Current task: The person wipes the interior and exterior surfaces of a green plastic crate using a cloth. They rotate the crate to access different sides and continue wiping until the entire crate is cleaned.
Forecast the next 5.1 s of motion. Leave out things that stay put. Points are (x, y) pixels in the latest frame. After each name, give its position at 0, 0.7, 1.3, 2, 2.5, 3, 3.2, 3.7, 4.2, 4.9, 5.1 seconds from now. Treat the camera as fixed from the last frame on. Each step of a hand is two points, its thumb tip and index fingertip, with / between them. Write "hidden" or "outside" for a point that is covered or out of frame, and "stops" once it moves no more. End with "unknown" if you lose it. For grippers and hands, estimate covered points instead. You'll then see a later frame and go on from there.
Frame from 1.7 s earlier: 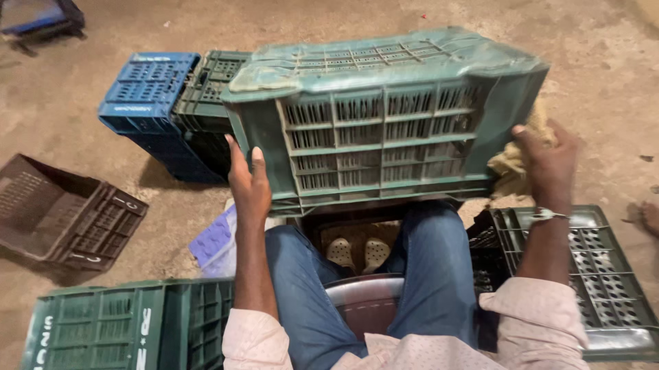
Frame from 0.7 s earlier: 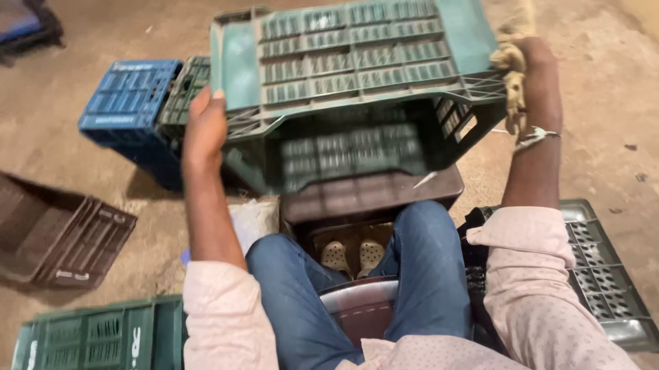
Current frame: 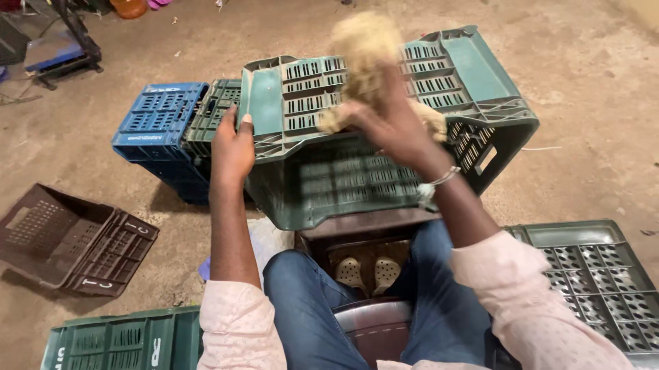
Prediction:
pale yellow cloth: (366, 67) (317, 80) (313, 60) (285, 83) (305, 87) (252, 79) (268, 77) (308, 58) (307, 65) (387, 46) (317, 48)
left hand: (246, 114)/(238, 103) (243, 126)/(234, 111) (244, 127)/(223, 99) (242, 120)/(230, 111) (238, 102)/(190, 107) (252, 122)/(230, 100) (248, 122)/(228, 99) (243, 124)/(225, 104) (243, 127)/(226, 103) (246, 126)/(231, 102) (245, 125)/(231, 100)
right hand: (354, 112)/(366, 66) (253, 95)/(254, 84) (325, 79)/(309, 44) (244, 92)/(239, 69) (266, 117)/(235, 100) (265, 77)/(242, 64) (281, 71)/(264, 62) (330, 64)/(329, 59) (315, 58)/(319, 64) (342, 54)/(335, 45) (327, 60)/(318, 45)

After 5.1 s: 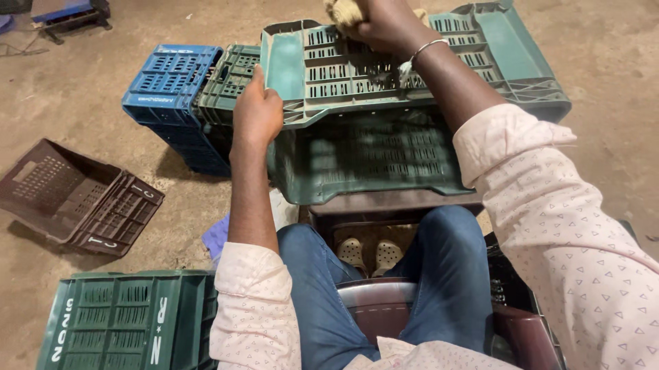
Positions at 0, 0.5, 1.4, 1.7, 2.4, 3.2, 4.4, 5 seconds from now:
pale yellow cloth: (350, 14) (431, 14) (371, 37) (368, 40) (431, 35) (339, 45) (355, 53) (433, 43)
left hand: (269, 90)/(256, 64) (270, 93)/(257, 68) (300, 74)/(267, 66) (303, 66)/(270, 62) (302, 63)/(272, 64) (294, 46)/(278, 61) (309, 42)/(298, 46) (315, 45)/(294, 54)
right hand: (358, 29)/(351, 11) (452, 17)/outside (394, 36)/(377, 21) (353, 51)/outside (435, 41)/(425, 22) (326, 83)/(316, 53) (342, 100)/(335, 71) (429, 60)/(440, 35)

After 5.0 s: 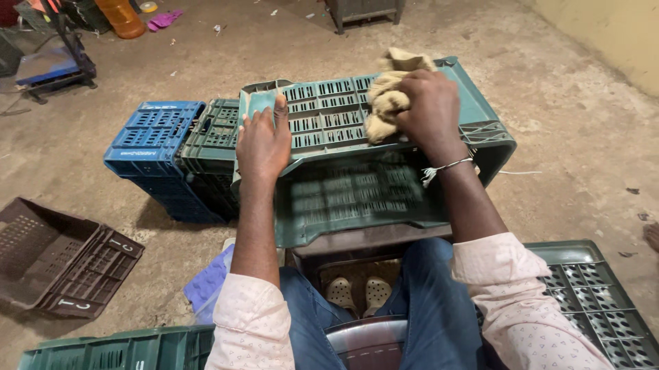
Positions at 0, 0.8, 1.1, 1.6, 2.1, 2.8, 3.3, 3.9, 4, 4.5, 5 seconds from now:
pale yellow cloth: (391, 95) (325, 107) (411, 87) (316, 98) (365, 117) (387, 89) (427, 75) (430, 61) (429, 60) (455, 93) (416, 96)
left hand: (285, 101)/(268, 107) (287, 102)/(267, 111) (285, 102)/(268, 113) (283, 104)/(265, 112) (288, 103)/(261, 108) (332, 145)/(311, 116) (334, 144)/(311, 114) (332, 141)/(315, 117) (334, 142)/(315, 119) stops
right hand: (390, 109)/(397, 88) (345, 138)/(323, 115) (429, 100)/(421, 76) (306, 125)/(303, 84) (388, 133)/(379, 110) (393, 95)/(382, 73) (435, 101)/(424, 72) (431, 74)/(431, 74) (429, 68)/(431, 70) (461, 110)/(478, 123) (417, 116)/(426, 107)

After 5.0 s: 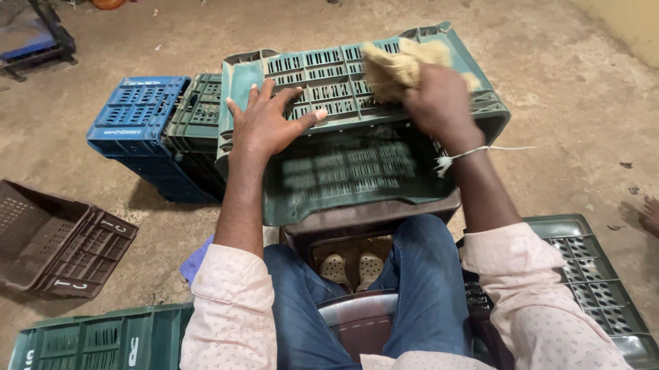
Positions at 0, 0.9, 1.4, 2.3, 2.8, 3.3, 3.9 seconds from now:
pale yellow cloth: (406, 68) (358, 78) (372, 75) (358, 69) (305, 92) (342, 83) (310, 102)
left hand: (324, 119)/(297, 92) (323, 120)/(297, 92) (324, 120)/(296, 92) (296, 85)/(277, 67) (248, 71)/(232, 48) (225, 79)/(223, 45) (260, 79)/(261, 66)
right hand: (406, 90)/(416, 80) (363, 92)/(370, 78) (374, 86)/(386, 74) (345, 87)/(330, 56) (323, 122)/(300, 110) (341, 113)/(327, 94) (328, 137)/(305, 115)

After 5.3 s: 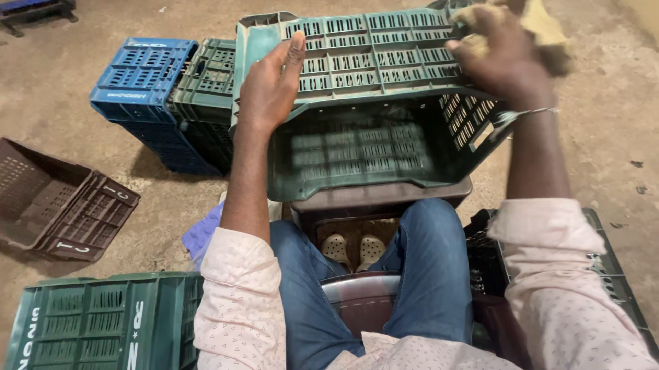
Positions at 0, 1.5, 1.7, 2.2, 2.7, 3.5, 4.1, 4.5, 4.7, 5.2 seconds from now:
green slotted plastic crate: (376, 101) (371, 101) (388, 101) (383, 98) (382, 97) (372, 95) (389, 99) (397, 90) (397, 92) (400, 99)
pale yellow cloth: (520, 35) (431, 45) (362, 48) (366, 49) (391, 32) (420, 13) (419, 8) (320, 54) (313, 66) (318, 58)
left hand: (301, 41)/(301, 41) (344, 95)/(309, 68) (339, 92)/(308, 65) (331, 89)/(310, 67) (344, 91)/(297, 52) (345, 89)/(301, 62) (308, 46)/(263, 12) (267, 40)/(206, 2) (255, 41)/(204, 6) (234, 41)/(205, 6)
right hand: (446, 51)/(461, 21) (436, 14)/(437, 15) (335, 54)/(337, 25) (325, 68)/(320, 33) unknown

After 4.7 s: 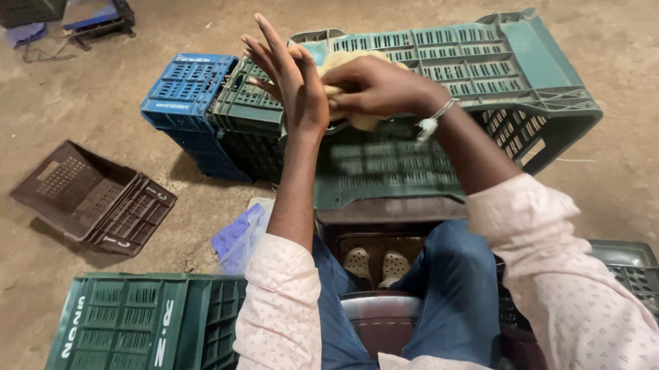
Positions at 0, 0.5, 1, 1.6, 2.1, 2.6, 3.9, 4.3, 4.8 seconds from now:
green slotted plastic crate: (435, 108) (436, 115) (432, 113) (435, 116) (421, 115) stops
pale yellow cloth: (352, 82) (358, 74) (420, 86) (359, 77) (510, 80) (417, 73) (494, 36) (550, 72) (495, 21)
left hand: (301, 59)/(257, 28) (282, 59)/(256, 27) (309, 56)/(284, 28) (299, 58)/(285, 28) (359, 68)/(334, 61) (354, 60)/(334, 56) (356, 86)/(342, 81) (333, 96)/(339, 83) (335, 98)/(342, 83)
right hand: (339, 104)/(324, 89) (341, 110)/(321, 78) (457, 126)/(419, 113) (352, 129)/(324, 101) (544, 96)/(516, 86) (400, 119)/(390, 100) (500, 46)/(508, 35) (558, 93)/(553, 69) (499, 25)/outside

